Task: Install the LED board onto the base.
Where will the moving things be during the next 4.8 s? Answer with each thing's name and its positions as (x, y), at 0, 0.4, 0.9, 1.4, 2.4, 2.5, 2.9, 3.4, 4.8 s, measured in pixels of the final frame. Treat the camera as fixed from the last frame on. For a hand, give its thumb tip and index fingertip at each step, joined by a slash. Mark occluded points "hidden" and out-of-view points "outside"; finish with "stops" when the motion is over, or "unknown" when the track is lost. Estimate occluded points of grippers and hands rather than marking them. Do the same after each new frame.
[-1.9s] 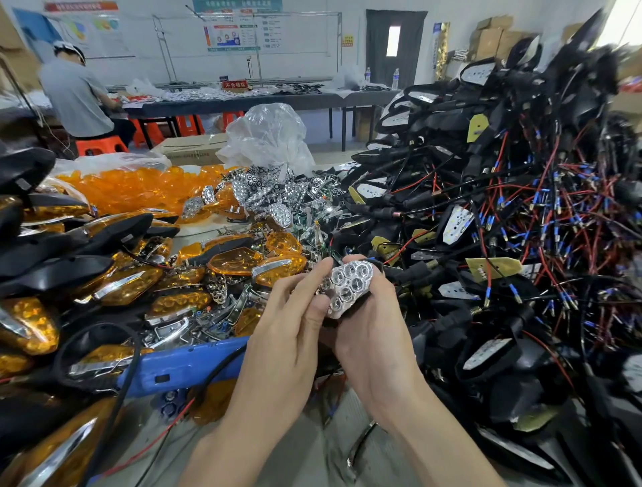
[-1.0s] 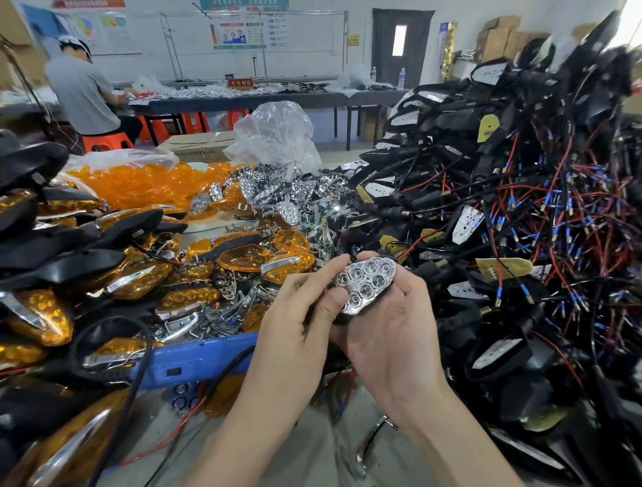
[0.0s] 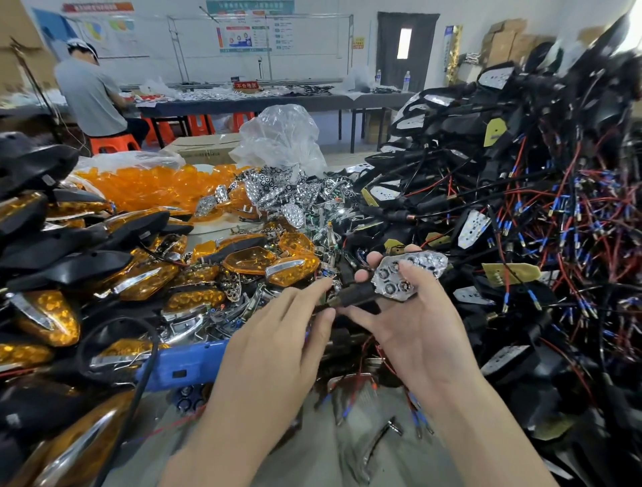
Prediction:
black lamp base with chrome LED board: (403, 275) (402, 276) (399, 275) (423, 269) (380, 281) (380, 281) (381, 281) (382, 281) (365, 294)
left hand: (332, 309)/(333, 280) (315, 319)/(323, 312) (261, 333)/(276, 332) (224, 313)/(238, 314) (296, 332)/(297, 326) (298, 332)/(298, 327) (298, 332)/(298, 332) (304, 337)/(306, 329) (366, 306)/(369, 275)
right hand: (392, 262)/(393, 247) (390, 264)/(396, 255) (388, 264)/(397, 255) (417, 256)/(405, 244) (369, 274)/(376, 255) (367, 274)/(373, 254) (380, 272)/(374, 256) (394, 263)/(374, 257) (370, 275)/(330, 272)

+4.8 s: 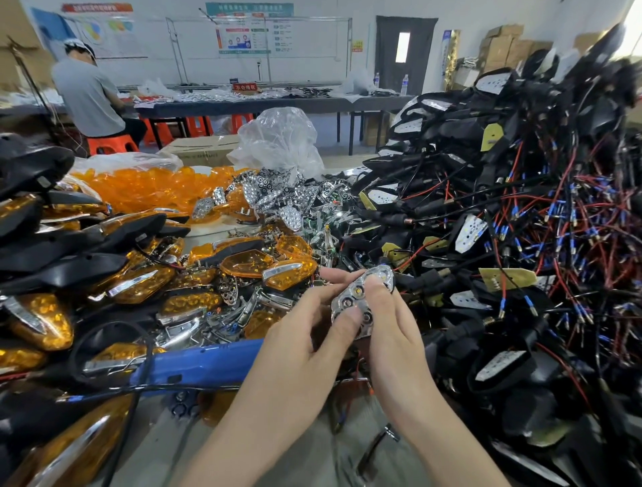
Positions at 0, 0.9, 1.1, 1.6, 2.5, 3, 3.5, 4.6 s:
black lamp base with chrome LED board: (361, 299) (350, 308) (349, 308) (355, 306) (402, 291) (415, 294) (420, 292) (382, 298)
left hand: (362, 312)/(365, 281) (333, 315)/(351, 289) (331, 315)/(350, 291) (347, 315)/(355, 288) (340, 350)/(350, 348) (344, 341)/(334, 353) (349, 340)/(345, 344) (352, 344)/(359, 315)
right hand: (367, 281)/(326, 277) (353, 288)/(318, 281) (353, 291)/(320, 281) (361, 287)/(329, 279) (416, 264)/(390, 267) (434, 269)/(403, 273) (438, 265)/(413, 268) (391, 269)/(360, 278)

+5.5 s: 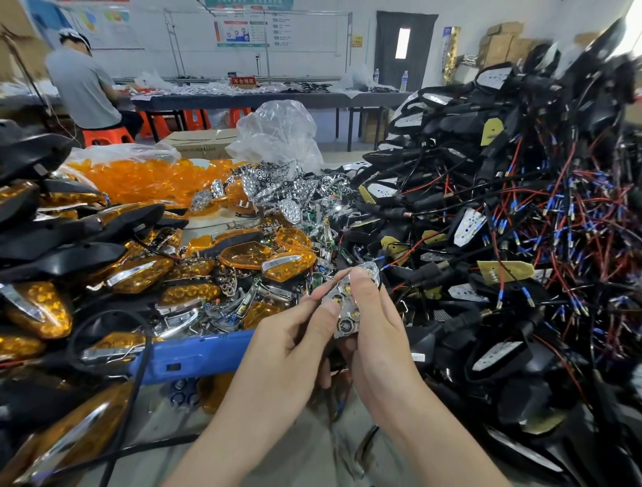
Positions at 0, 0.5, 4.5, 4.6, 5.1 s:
black lamp base with chrome LED board: (349, 299) (332, 307) (385, 340) (385, 340) (381, 335)
left hand: (337, 306)/(357, 290) (329, 305)/(342, 275) (378, 357)/(400, 331) (373, 361)/(391, 333) (379, 344)/(393, 328)
right hand: (349, 276)/(317, 287) (326, 287)/(311, 276) (386, 267)/(410, 323) (384, 268)/(408, 323) (381, 269)/(404, 323)

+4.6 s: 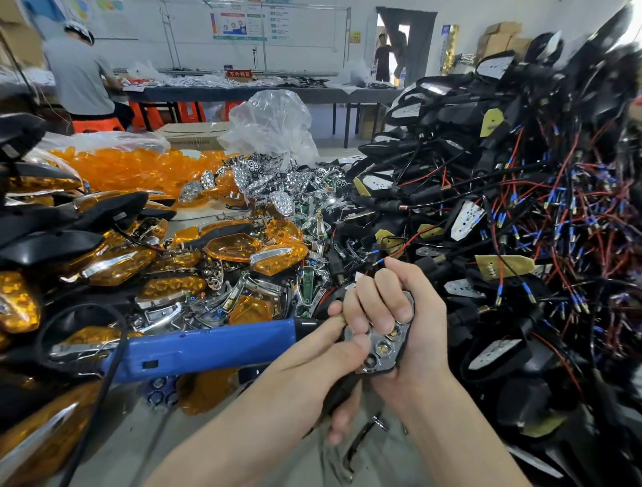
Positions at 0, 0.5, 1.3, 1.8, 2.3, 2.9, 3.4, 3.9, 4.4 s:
black lamp base with chrome LED board: (378, 337) (374, 332) (337, 299) (337, 300) (369, 337) (367, 342) (364, 342) (359, 354) (341, 300)
left hand: (365, 360)/(384, 330) (371, 341)/(387, 325) (326, 299)/(348, 269) (324, 290)/(350, 284) (376, 338)/(394, 369) (375, 347)/(382, 360) (376, 353)/(380, 355) (362, 352)/(377, 356) (338, 318)/(349, 300)
right hand: (379, 260)/(403, 319) (375, 262)/(399, 319) (346, 259)/(318, 272) (343, 260)/(325, 275) (370, 248)/(379, 298) (361, 262)/(379, 309) (357, 261)/(379, 309) (350, 265)/(374, 315) (342, 263)/(321, 269)

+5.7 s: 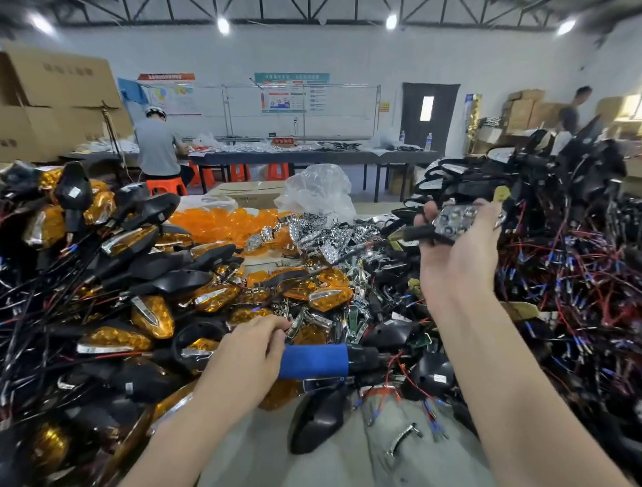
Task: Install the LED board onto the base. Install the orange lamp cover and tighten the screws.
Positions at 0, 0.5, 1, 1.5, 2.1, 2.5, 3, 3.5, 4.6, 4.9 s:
black lamp base with chrome LED board: (459, 222) (428, 260) (422, 261) (416, 264) (416, 266) (413, 268) (418, 283) (407, 275) (405, 282) (399, 284)
orange lamp cover: (304, 288) (304, 288) (304, 288) (304, 288) (304, 288) (304, 288) (326, 280) (350, 296) (368, 299) (368, 299)
left hand: (282, 328)/(294, 321) (262, 329)/(279, 332) (259, 341)/(277, 341) (268, 345)/(277, 346) (297, 320)/(298, 323) (312, 328)/(305, 327) (314, 268)/(332, 256) (353, 290)/(356, 270) (392, 318)/(375, 275) (393, 317)/(375, 272)
right hand: (488, 203)/(469, 197) (450, 245)/(433, 241) (442, 244)/(426, 242) (434, 246)/(419, 246) (432, 249)/(419, 249) (415, 256)/(418, 248) (418, 270)/(424, 258) (380, 274)/(392, 262) (396, 276)/(399, 264) (389, 280)/(389, 268)

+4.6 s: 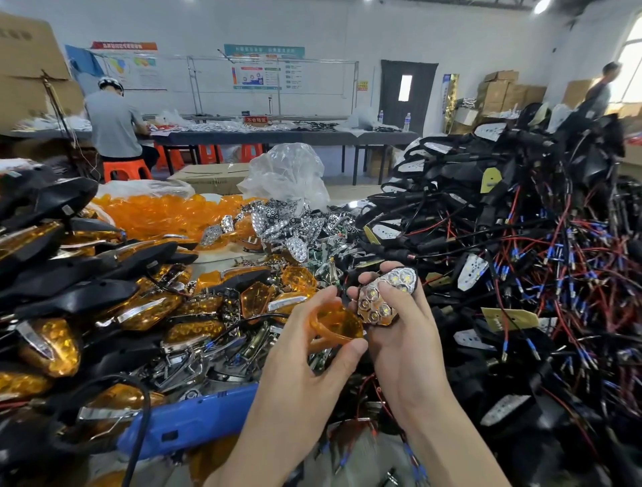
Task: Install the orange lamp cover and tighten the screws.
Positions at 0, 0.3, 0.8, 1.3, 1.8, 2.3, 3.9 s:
black lamp base with chrome LED board: (383, 296) (375, 300) (366, 300) (357, 304) (357, 305) (365, 302) (381, 352)
orange lamp cover: (334, 323) (334, 323) (333, 322) (341, 315) (340, 307) (352, 299) (377, 337)
left hand: (366, 348)/(344, 289) (368, 346)/(344, 286) (367, 341)/(349, 289) (366, 343)/(348, 282) (355, 339)/(345, 290) (351, 327)/(349, 281) unknown
right hand: (372, 288)/(375, 272) (363, 293)/(362, 278) (353, 296)/(348, 282) (349, 306)/(334, 287) (342, 309)/(331, 287) (338, 294)/(337, 277) (406, 276)/(383, 328)

